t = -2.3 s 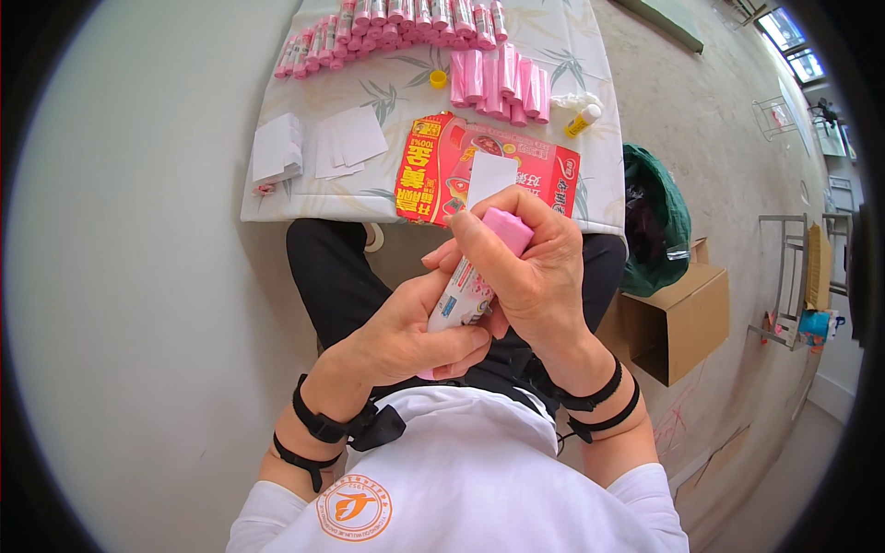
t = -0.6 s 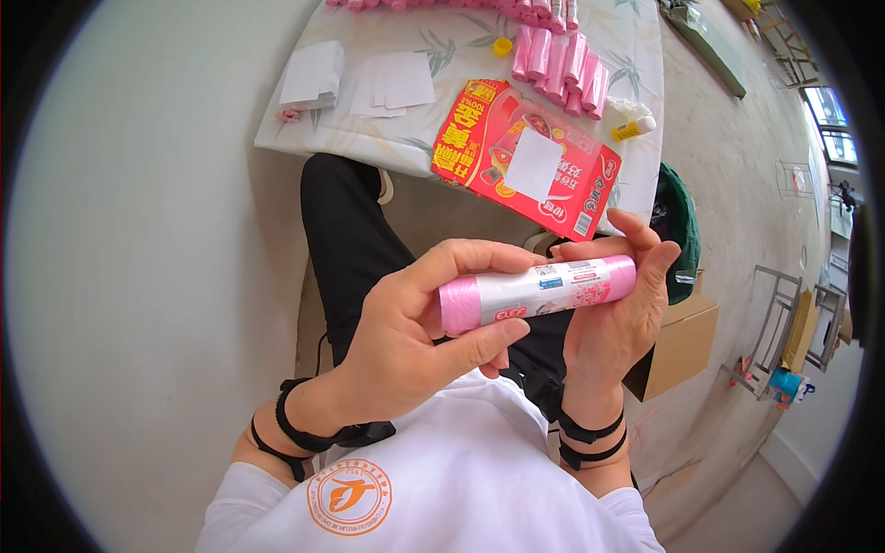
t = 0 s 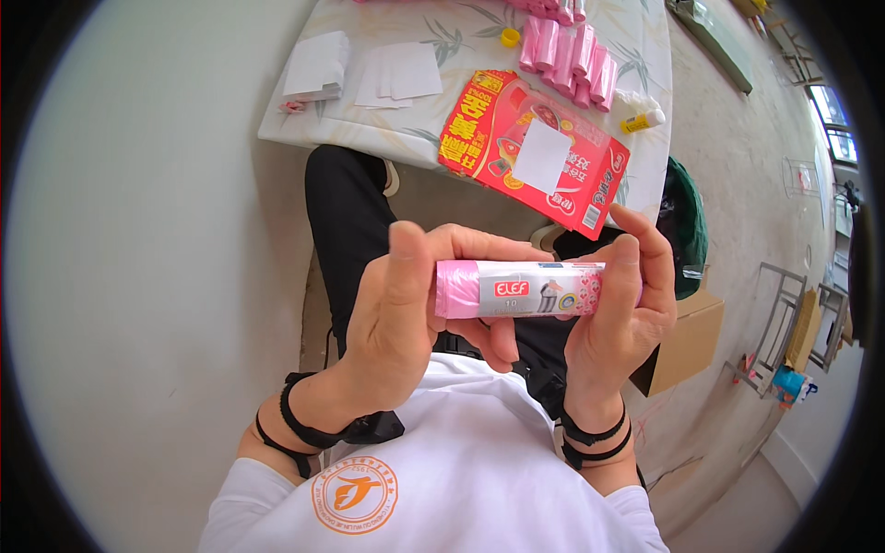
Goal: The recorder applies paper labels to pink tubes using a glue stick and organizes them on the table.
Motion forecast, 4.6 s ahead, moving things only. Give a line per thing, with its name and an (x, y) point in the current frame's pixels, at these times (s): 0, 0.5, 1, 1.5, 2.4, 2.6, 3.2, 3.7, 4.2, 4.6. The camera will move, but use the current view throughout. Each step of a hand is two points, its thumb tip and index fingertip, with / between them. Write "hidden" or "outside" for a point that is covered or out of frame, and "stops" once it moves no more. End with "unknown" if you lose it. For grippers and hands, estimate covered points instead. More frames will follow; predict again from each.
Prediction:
pink roll with printed label: (523, 289) (533, 277) (508, 239) (523, 68) outside outside outside outside outside outside
left hand: (427, 217)/(511, 259) (494, 260)/(508, 234) (472, 210)/(479, 218) (503, 88)/(499, 70) (476, 101)/(482, 99) (464, 116)/(471, 114) (460, 141)/(465, 138) (465, 174)/(471, 172) (463, 169)/(470, 167) (439, 19)/(457, 23)
right hand: (612, 242)/(619, 212) (628, 242)/(612, 207) (587, 220)/(588, 181) (522, 83)/(520, 73) outside outside outside outside outside (513, 5)/outside

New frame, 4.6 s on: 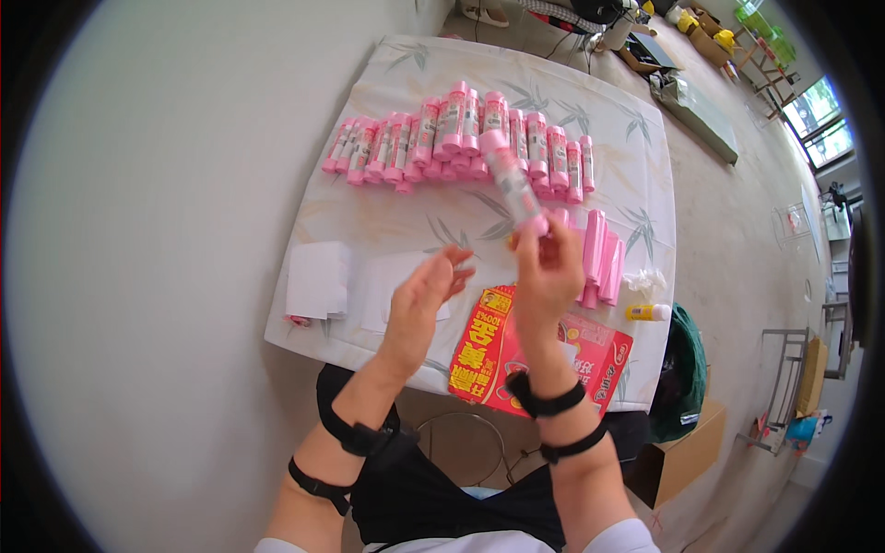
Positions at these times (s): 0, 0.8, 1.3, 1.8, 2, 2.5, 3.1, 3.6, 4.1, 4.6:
pink roll with printed label: (513, 182) (483, 286) (465, 294) (362, 145) (380, 141) hidden hidden hidden hidden hidden
yellow and white glue stick: (647, 312) (647, 312) (647, 312) (647, 312) (647, 312) (647, 312) (647, 312) (655, 314) (595, 380) (553, 353)
left hand: (449, 269)/(467, 255) (479, 303)/(486, 267) (446, 232)/(462, 227) (388, 104)/(373, 102) (393, 121)/(382, 110) (510, 395)/(518, 376) (513, 408)/(529, 393) (516, 409)/(533, 391) (522, 417)/(536, 390) (530, 422)/(539, 391)
right hand: (528, 229)/(546, 214) (483, 355)/(515, 326) (465, 352)/(490, 332) (480, 367)/(492, 346) (567, 328)/(576, 318) (590, 351)/(595, 346) (616, 326)/(655, 319) (630, 310)/(648, 308) (583, 385)/(589, 368) (556, 355)/(557, 339)

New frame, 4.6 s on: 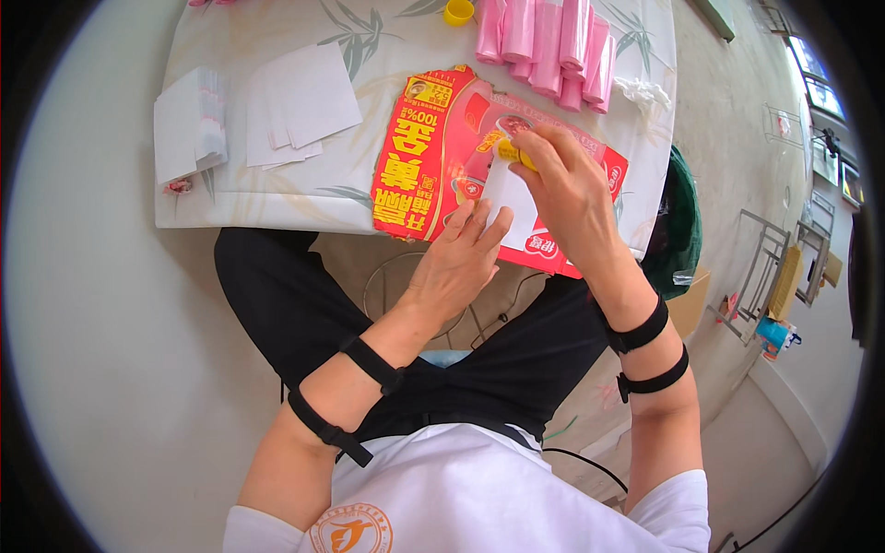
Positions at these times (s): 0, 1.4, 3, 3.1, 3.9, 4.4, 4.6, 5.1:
yellow and white glue stick: (523, 155) (538, 155) (585, 209) (588, 194) (668, 224) (660, 140) (642, 123) (660, 133)
left hand: (492, 268)/(501, 224) (495, 269)/(502, 220) (493, 268)/(503, 222) (493, 268)/(503, 222) (517, 249)/(501, 218) (524, 187)/(515, 173) (551, 109)/(532, 96) (564, 37)/(524, 20)
right hand: (523, 169)/(523, 142) (529, 155)/(536, 131) (566, 199)/(577, 177) (565, 194)/(577, 170) (655, 242)/(637, 204) (624, 136)/(646, 127) (613, 130)/(637, 119) (627, 182)/(667, 164)

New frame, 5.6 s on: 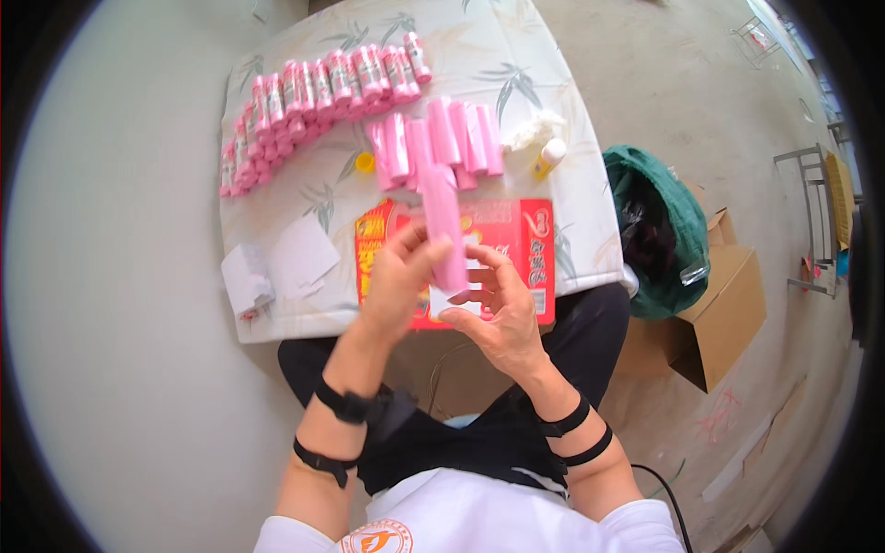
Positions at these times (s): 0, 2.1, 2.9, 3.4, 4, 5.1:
plain pink roll: (442, 228) (454, 445) (456, 437) (436, 375) (428, 373) (446, 343)
left hand: (444, 235)/(450, 224) (466, 437)/(465, 414) (463, 422)/(466, 409) (434, 362)/(435, 350) (427, 366)/(424, 358) (430, 341)/(426, 330)
right hand: (457, 306)/(480, 251) (471, 442)/(474, 436) (482, 399)/(491, 402) (468, 401)/(489, 324) (460, 366)/(458, 358) (474, 335)/(477, 326)

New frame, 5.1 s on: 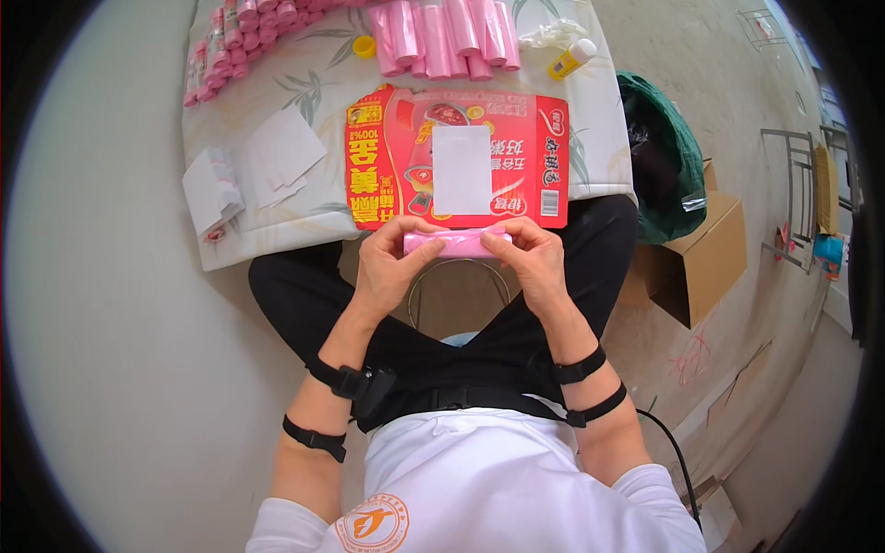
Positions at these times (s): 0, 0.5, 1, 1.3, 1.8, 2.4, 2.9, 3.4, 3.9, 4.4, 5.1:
plain pink roll: (458, 245) (463, 179) (462, 177) (464, 173) (463, 180) (460, 182) (459, 184) (461, 181) (459, 180) (460, 193) (459, 186)
left hand: (441, 241)/(435, 229) (445, 183)/(442, 169) (447, 175)/(455, 171) (451, 175)/(454, 170) (448, 175)/(455, 174) (449, 184)/(454, 178) (453, 185)/(455, 175) (448, 202)/(449, 187) (447, 205)/(444, 204) (450, 208)/(448, 206) (449, 188)/(447, 182)
right hand: (490, 235)/(490, 227) (483, 179)/(493, 173) (527, 197)/(512, 207) (523, 213)/(501, 218) (507, 205)/(492, 205) (493, 201)/(511, 183) (478, 199)/(483, 173) (502, 192)/(486, 167) (496, 192)/(486, 171) (496, 197)/(485, 182) (481, 204)/(485, 176)

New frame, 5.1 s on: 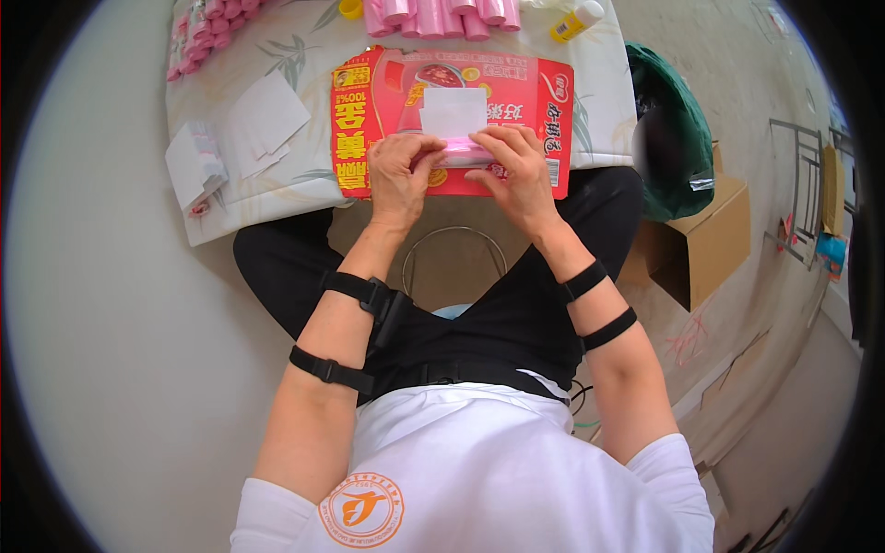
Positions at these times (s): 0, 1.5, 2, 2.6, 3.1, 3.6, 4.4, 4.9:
left hand: (442, 153)/(440, 147) (449, 173)/(462, 151) (447, 178)/(459, 161) (443, 180)/(446, 177) (446, 179)/(448, 177) (453, 164)/(453, 159) (454, 146)/(442, 131) (454, 138)/(449, 123)
right hand: (477, 170)/(481, 141) (506, 156)/(494, 137) (506, 159)/(495, 139) (510, 161)/(501, 141) (510, 164)/(500, 145) (508, 163)/(497, 145) (477, 176)/(470, 143) (472, 163)/(468, 133)

